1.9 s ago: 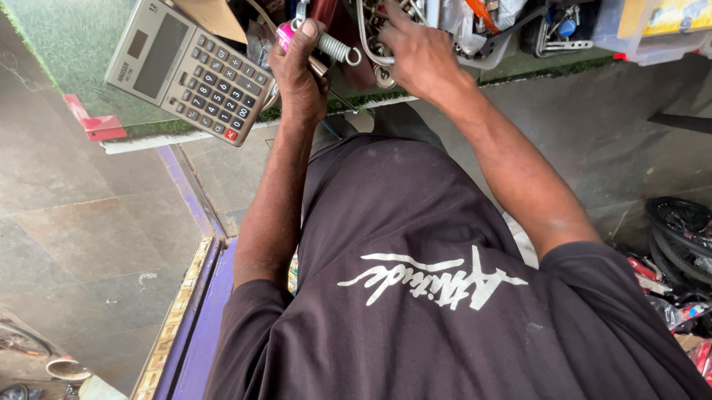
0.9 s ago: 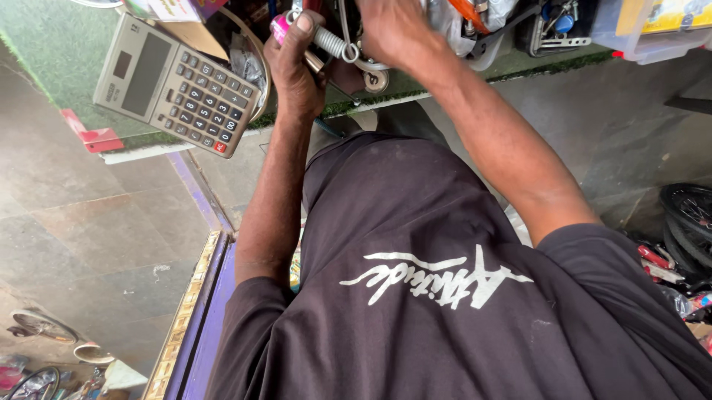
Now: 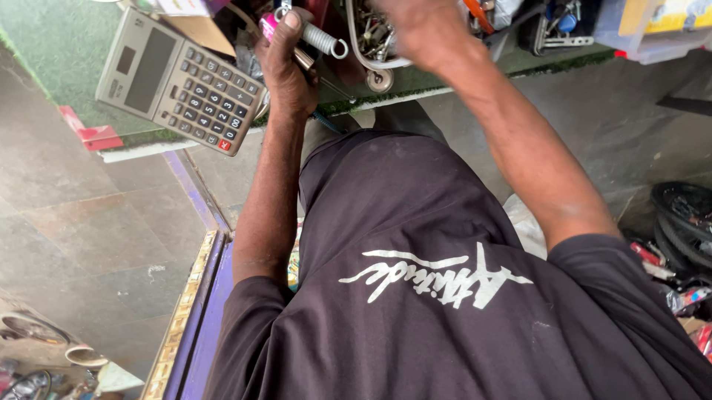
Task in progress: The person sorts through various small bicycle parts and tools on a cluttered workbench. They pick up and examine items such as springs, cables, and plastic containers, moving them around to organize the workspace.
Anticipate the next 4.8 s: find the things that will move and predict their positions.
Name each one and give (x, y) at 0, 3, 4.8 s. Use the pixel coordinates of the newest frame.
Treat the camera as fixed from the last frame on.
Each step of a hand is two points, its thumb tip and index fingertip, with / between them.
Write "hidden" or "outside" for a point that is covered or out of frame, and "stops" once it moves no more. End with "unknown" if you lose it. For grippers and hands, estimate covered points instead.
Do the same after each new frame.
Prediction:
metal spring bunched with pink and metal parts: (303, 36) (306, 59) outside
left hand: (290, 24)/(307, 24) (290, 44)/(310, 40) outside

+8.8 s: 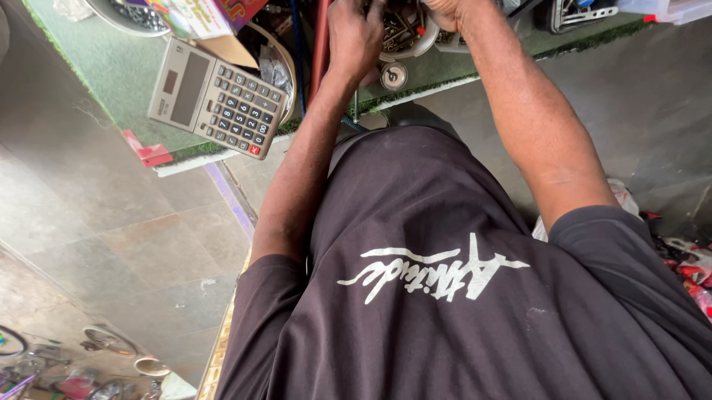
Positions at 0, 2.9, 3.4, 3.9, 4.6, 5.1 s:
colourful JKG cardboard box: (211, 16) hidden hidden hidden outside outside
long steel bolt: hidden hidden hidden (396, 34) (369, 50) (327, 50)
red bicycle pump: (320, 44) (320, 44) (320, 44) (320, 44) (366, 42) (382, 73)
left hand: outside outside outside outside outside/(183, 8) unknown
right hand: (390, 2)/outside outside outside outside (335, 24)/(334, 14) outside/(305, 13)

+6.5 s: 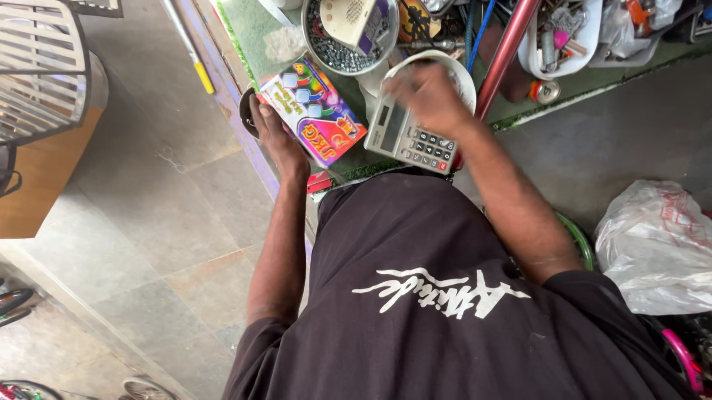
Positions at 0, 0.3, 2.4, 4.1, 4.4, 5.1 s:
colourful JKG cardboard box: (313, 112) (310, 90) (389, 37) stops
long steel bolt: (591, 18) (577, 1) hidden hidden hidden hidden
cream and purple QR payment speaker: (354, 20) (354, 20) hidden outside outside outside
left hand: (260, 105)/(250, 87) (251, 69)/(269, 71) outside outside unknown
right hand: (392, 79)/(388, 85) outside unknown

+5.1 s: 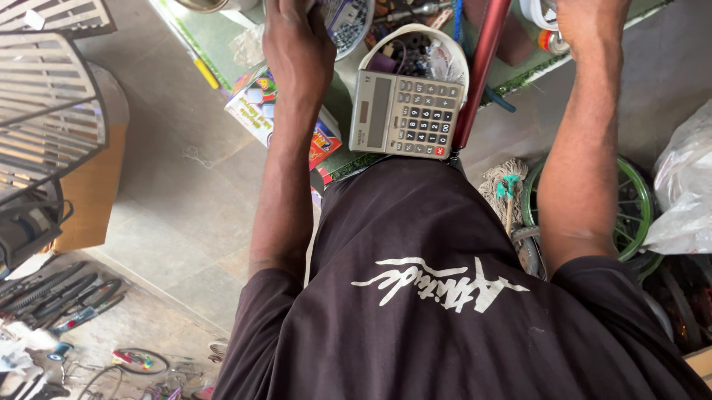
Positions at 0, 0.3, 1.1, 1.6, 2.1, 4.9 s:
grey desk calculator: (406, 116) (398, 115) (337, 29) (346, 11) outside hidden
long steel bolt: hidden (547, 46) (515, 86) (536, 70) (553, 55) (412, 52)
cream and purple QR payment speaker: (332, 11) (317, 11) (317, 11) (317, 11) (317, 11) hidden
round white plastic tub of small parts: (416, 69) (416, 69) (416, 69) (416, 69) (416, 69) (460, 46)
small clear plastic bag of parts: hidden hidden (402, 96) (402, 96) (402, 96) (463, 38)
left hand: (314, 6)/outside (363, 79)/(340, 47) outside (298, 2)/outside (405, 67)/(393, 49) (425, 44)/(421, 43)
right hand: outside (553, 1)/(556, 5) (516, 28)/(521, 37) unknown

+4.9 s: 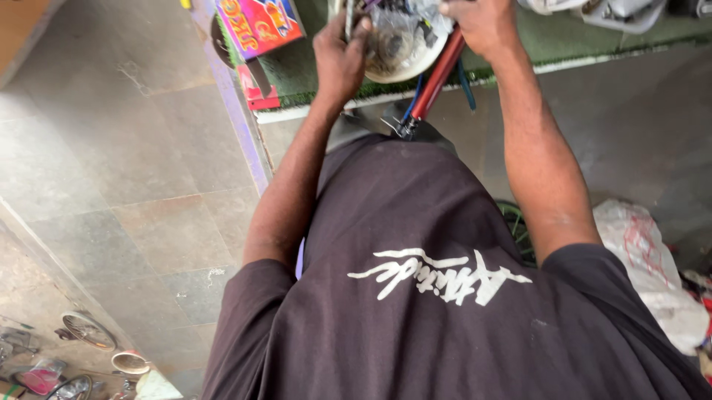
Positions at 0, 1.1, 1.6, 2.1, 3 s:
long steel bolt: (349, 20) hidden (337, 27) (321, 24) (331, 34)
round white plastic tub of small parts: (395, 33) (389, 35) (399, 29) (399, 19) (396, 21)
small clear plastic bag of parts: (403, 33) hidden hidden (523, 4) (523, 4)
left hand: (364, 18)/(361, 16) (351, 12)/(355, 29) (355, 9)/(357, 29) (338, 5)/(343, 17) (354, 22)/(352, 23)

